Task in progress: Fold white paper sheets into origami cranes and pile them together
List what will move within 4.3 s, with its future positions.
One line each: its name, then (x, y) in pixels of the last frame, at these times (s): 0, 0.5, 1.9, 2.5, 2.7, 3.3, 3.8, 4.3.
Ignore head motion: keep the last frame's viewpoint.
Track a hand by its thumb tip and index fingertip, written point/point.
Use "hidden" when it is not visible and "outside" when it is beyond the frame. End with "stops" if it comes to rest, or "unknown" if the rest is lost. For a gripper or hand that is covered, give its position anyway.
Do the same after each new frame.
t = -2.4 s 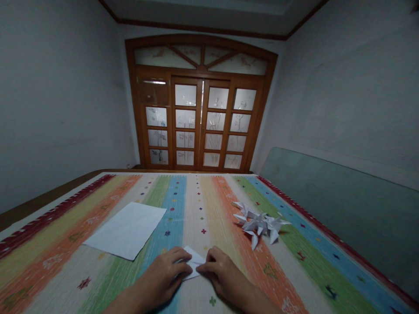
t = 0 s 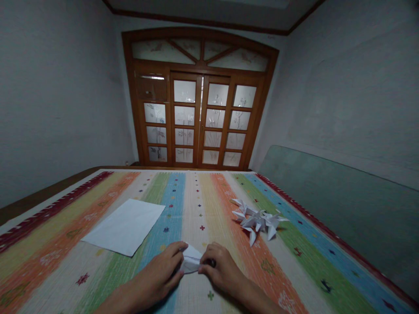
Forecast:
left hand: (182, 272)/(188, 266) (181, 268)/(182, 269) (180, 266)/(193, 267) (177, 292)/(188, 277) (175, 288)/(182, 281) (179, 283)/(183, 278) (177, 275)/(182, 277) (180, 268)/(189, 267)
right hand: (198, 272)/(200, 269) (202, 269)/(199, 266) (200, 270)/(200, 252) (202, 271)/(201, 253) (205, 270)/(202, 253) (211, 270)/(203, 256) (209, 267)/(203, 265) (208, 268)/(203, 265)

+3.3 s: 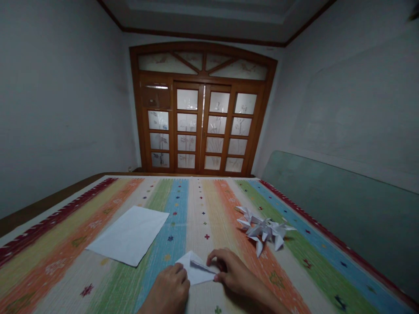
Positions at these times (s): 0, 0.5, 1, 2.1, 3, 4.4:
left hand: (183, 296)/(187, 291) (181, 287)/(187, 290) (184, 280)/(193, 279) (188, 279)/(194, 279) (187, 283)/(197, 278) (189, 289)/(198, 282)
right hand: (217, 282)/(208, 267) (215, 279)/(208, 276) (214, 280)/(208, 277) (214, 279)/(208, 277) (213, 286)/(202, 274) (217, 290)/(203, 269)

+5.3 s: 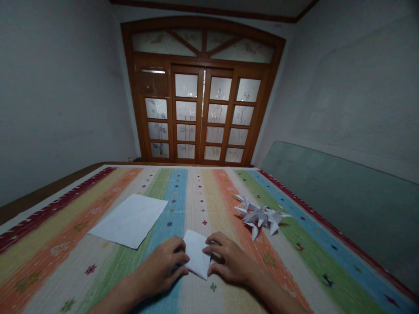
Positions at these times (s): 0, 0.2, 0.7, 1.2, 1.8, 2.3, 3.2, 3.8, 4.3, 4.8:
partly folded white origami paper: (197, 253) (197, 255) (196, 255) (197, 255) (197, 263) (196, 260) stops
left hand: (185, 269)/(189, 267) (185, 270)/(188, 268) (185, 261)/(188, 266) (184, 263)/(196, 256) (186, 249)/(192, 250) (185, 248)/(192, 234) (187, 253)/(193, 232) (183, 253)/(195, 236) (183, 248)/(192, 242) (184, 255)/(194, 229)
right hand: (206, 278)/(202, 255) (206, 274)/(203, 259) (207, 260)/(203, 259) (207, 258)/(203, 261) (209, 249)/(204, 247) (208, 249)/(202, 236) (206, 253)/(205, 227) (207, 253)/(204, 226) (208, 251)/(201, 230) (208, 251)/(201, 230)

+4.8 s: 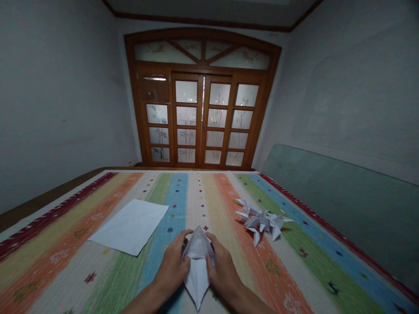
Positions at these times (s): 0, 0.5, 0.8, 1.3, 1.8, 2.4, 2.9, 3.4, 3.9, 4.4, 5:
partly folded white origami paper: (198, 265) (198, 265) (199, 265) (206, 266) (204, 265) (195, 266) (195, 269) (198, 271) stops
left hand: (185, 262)/(195, 234) (190, 254)/(194, 240) (190, 255)/(192, 243) (196, 267)/(198, 248) (196, 261)/(197, 243) (188, 255)/(185, 256) (191, 257)/(187, 258) (193, 260)/(191, 259) (193, 266)/(195, 257) (195, 259)/(193, 262) (194, 259)/(192, 264)
right hand: (209, 257)/(203, 235) (209, 258)/(204, 236) (210, 257)/(205, 234) (211, 257)/(207, 233) (210, 256)/(206, 235) (210, 250)/(206, 233) (207, 269)/(203, 240) (205, 261)/(200, 242) (205, 264)/(199, 235) (203, 262)/(200, 239) (206, 263)/(200, 249)

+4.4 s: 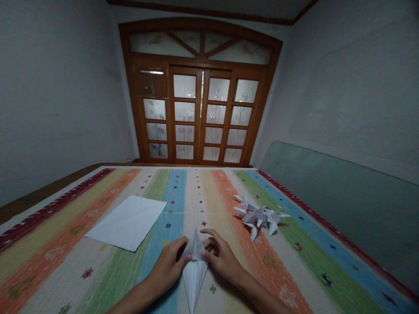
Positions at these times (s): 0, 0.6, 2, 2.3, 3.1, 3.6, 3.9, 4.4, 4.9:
left hand: (192, 254)/(190, 256) (192, 254)/(190, 259) (193, 254)/(191, 260) (198, 249)/(193, 258) (202, 248)/(191, 262) (200, 246)/(196, 259) (198, 245)/(193, 260) (196, 241)/(192, 256) (186, 262)/(188, 262)
right hand: (201, 256)/(197, 234) (203, 258)/(198, 244) (202, 250)/(201, 259) (202, 251)/(202, 260) (201, 256)/(199, 263) (200, 258)/(197, 264) (199, 260)/(196, 263) (197, 270)/(196, 265) (202, 262)/(200, 267)

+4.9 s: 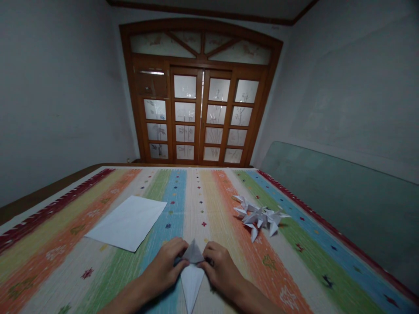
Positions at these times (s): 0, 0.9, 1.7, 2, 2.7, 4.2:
partly folded white origami paper: (192, 272) (192, 275) (193, 272) (193, 273) (191, 264) (192, 261)
left hand: (186, 262)/(188, 263) (178, 275)/(187, 276) (179, 282)/(186, 281) (179, 279)/(188, 276) (186, 266)/(189, 272) (185, 246)/(186, 246)
right hand: (202, 263)/(200, 267) (210, 283)/(204, 287) (193, 310)/(189, 309) outside/(191, 312) (190, 311)/(189, 285) (203, 272)/(193, 267)

